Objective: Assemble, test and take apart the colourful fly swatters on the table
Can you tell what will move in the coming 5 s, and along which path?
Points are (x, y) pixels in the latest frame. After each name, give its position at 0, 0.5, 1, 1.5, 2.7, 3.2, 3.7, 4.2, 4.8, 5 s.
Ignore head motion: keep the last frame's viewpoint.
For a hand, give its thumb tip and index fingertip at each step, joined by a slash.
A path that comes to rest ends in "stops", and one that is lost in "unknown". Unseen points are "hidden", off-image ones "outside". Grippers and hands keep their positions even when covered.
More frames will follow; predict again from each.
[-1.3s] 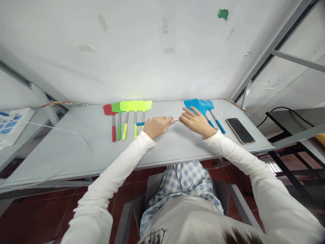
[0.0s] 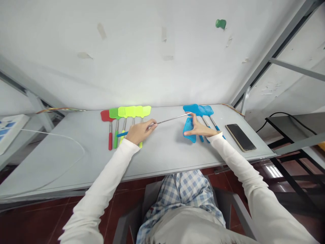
blue fly swatter telescopic handle: (157, 123) (152, 113) (149, 115) (151, 115) (150, 119) (163, 126) (167, 127) (170, 126) stops
blue fly swatter head: (189, 130) (179, 133) (193, 116) (196, 114) (196, 114) (207, 120) (221, 112) (225, 112) stops
left hand: (155, 126)/(155, 124) (154, 117)/(157, 114) (153, 119)/(151, 120) (153, 121)/(153, 121) (156, 122)/(156, 124) (168, 127)/(165, 125) (161, 130)/(157, 131) (154, 130)/(151, 131) (151, 132)/(150, 132) (147, 132)/(145, 132)
right hand: (184, 133)/(185, 113) (177, 145)/(177, 125) (196, 111)/(195, 112) (202, 108)/(199, 106) (200, 110)/(198, 107) (183, 125)/(183, 125) (199, 119)/(197, 121) (205, 118)/(203, 120) (201, 119)/(200, 120) (202, 120)/(201, 120)

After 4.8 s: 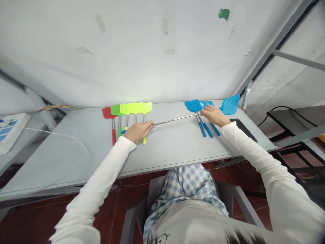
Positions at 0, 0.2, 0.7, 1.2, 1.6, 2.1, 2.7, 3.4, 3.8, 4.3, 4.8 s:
blue fly swatter telescopic handle: (174, 120) (174, 120) (181, 121) (176, 119) (176, 127) (169, 120) (192, 122) (203, 134) stops
blue fly swatter head: (230, 105) (230, 107) (221, 114) (214, 122) (206, 126) (179, 94) (181, 105) (188, 109) stops
neon yellow fly swatter: (144, 116) (144, 116) (144, 116) (144, 116) (144, 116) (144, 116) (144, 116) (171, 123) (176, 120) (177, 119) (177, 117)
left hand: (154, 128)/(152, 128) (150, 128)/(148, 128) (170, 126)/(168, 126) (166, 124)/(161, 123) (178, 129)/(173, 129) (170, 124)/(171, 121) (148, 126)/(144, 122) (163, 130)/(162, 126) (167, 126)/(163, 128) (159, 126)/(157, 127) (159, 126)/(152, 128)
right hand: (203, 114)/(202, 115) (204, 115)/(203, 116) (188, 123)/(190, 122) (196, 119)/(202, 117) (188, 125)/(194, 125) (182, 117)/(182, 116) (187, 117)/(187, 117) (177, 123)/(174, 122) (184, 119)/(180, 120) (192, 116)/(192, 116) (195, 117)/(197, 115)

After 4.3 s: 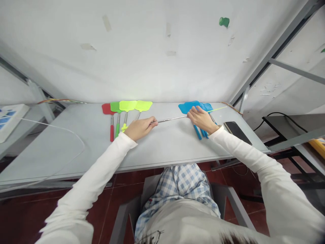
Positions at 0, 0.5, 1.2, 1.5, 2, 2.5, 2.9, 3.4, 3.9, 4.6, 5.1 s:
neon yellow fly swatter: (175, 119) (175, 117) (176, 119) (178, 121) (180, 126) (177, 120) (180, 130) (180, 124) (180, 116) (182, 121) (173, 117)
left hand: (157, 123)/(155, 125) (157, 124)/(150, 125) (143, 126)/(138, 126) (147, 127)/(144, 128) (173, 128)/(168, 128) (154, 128)/(149, 127) (175, 133)/(170, 131) (175, 126)/(175, 124) (159, 124)/(156, 126) (170, 124)/(163, 123) (138, 122)/(134, 124)
right hand: (190, 116)/(190, 116) (193, 117)/(195, 116) (208, 117)/(209, 116) (203, 118)/(205, 116) (180, 127)/(184, 124) (192, 117)/(194, 117) (187, 128)/(189, 129) (182, 124)/(186, 123) (202, 112)/(201, 111) (186, 121)/(189, 117) (202, 115)/(205, 113)

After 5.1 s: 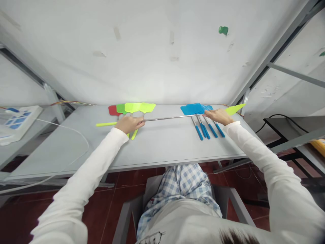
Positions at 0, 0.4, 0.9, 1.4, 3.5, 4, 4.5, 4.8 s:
neon yellow fly swatter: (175, 117) (176, 116) (190, 119) (190, 125) (178, 124) (172, 108) (178, 119) (183, 117)
left hand: (142, 122)/(138, 124) (144, 124)/(140, 124) (168, 126)/(165, 124) (169, 130)/(165, 128) (165, 130)/(164, 129) (170, 118)/(167, 124) (172, 122)/(177, 127) (150, 125)/(147, 121)
right hand: (203, 116)/(206, 114) (205, 116)/(210, 115) (192, 116)/(198, 118) (185, 126)/(189, 123) (189, 113)/(191, 105) (198, 105)/(192, 111) (174, 127)/(175, 131) (184, 127)/(185, 129)

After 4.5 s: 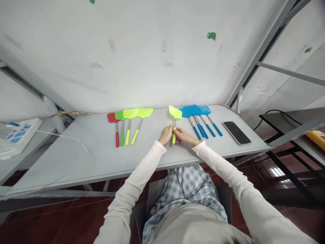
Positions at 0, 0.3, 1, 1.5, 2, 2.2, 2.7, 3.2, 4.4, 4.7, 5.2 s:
neon yellow fly swatter: (175, 122) (180, 120) (185, 116) stops
neon yellow fly swatter: (141, 122) (141, 122) (167, 121) (176, 119) (173, 119) (173, 118) (172, 112) (178, 119) (177, 116) (181, 118) (184, 119)
left hand: (171, 126)/(175, 130) (149, 130)/(146, 126) (155, 129)/(157, 126) (172, 122)/(171, 121) (171, 122)/(170, 122) (171, 120)/(170, 121) (160, 117)/(158, 117) (171, 121)/(166, 124) (142, 121)/(136, 123) (147, 123)/(142, 126) (163, 120)/(159, 124)
right hand: (173, 130)/(174, 134) (183, 129)/(184, 132) (179, 127)/(173, 120) (178, 121)/(177, 121) (177, 121)/(176, 121) (177, 120)/(175, 120) (188, 112)/(186, 112) (177, 122)/(175, 121) (207, 114)/(205, 115) (200, 117)/(201, 119) (188, 121)/(190, 122)

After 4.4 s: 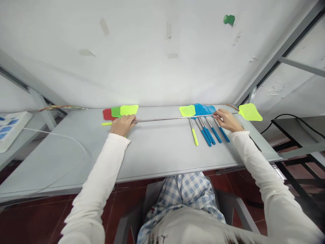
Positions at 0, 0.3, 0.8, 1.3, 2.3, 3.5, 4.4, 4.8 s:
neon yellow fly swatter: (180, 118) (185, 120) (188, 122) (191, 128) (185, 125) (172, 127) (170, 118) (173, 120)
left hand: (140, 120)/(134, 122) (146, 122)/(141, 125) (164, 121)/(159, 124) (174, 130)/(172, 129) (168, 129)/(164, 128) (161, 131)/(160, 127) (170, 122)/(173, 124) (168, 121)/(171, 122)
right hand: (214, 116)/(212, 117) (205, 119)/(206, 120) (192, 123)/(194, 124) (177, 130)/(180, 128) (185, 127)/(187, 121) (190, 122)/(192, 108) (197, 101)/(190, 107) (179, 129)/(179, 127)

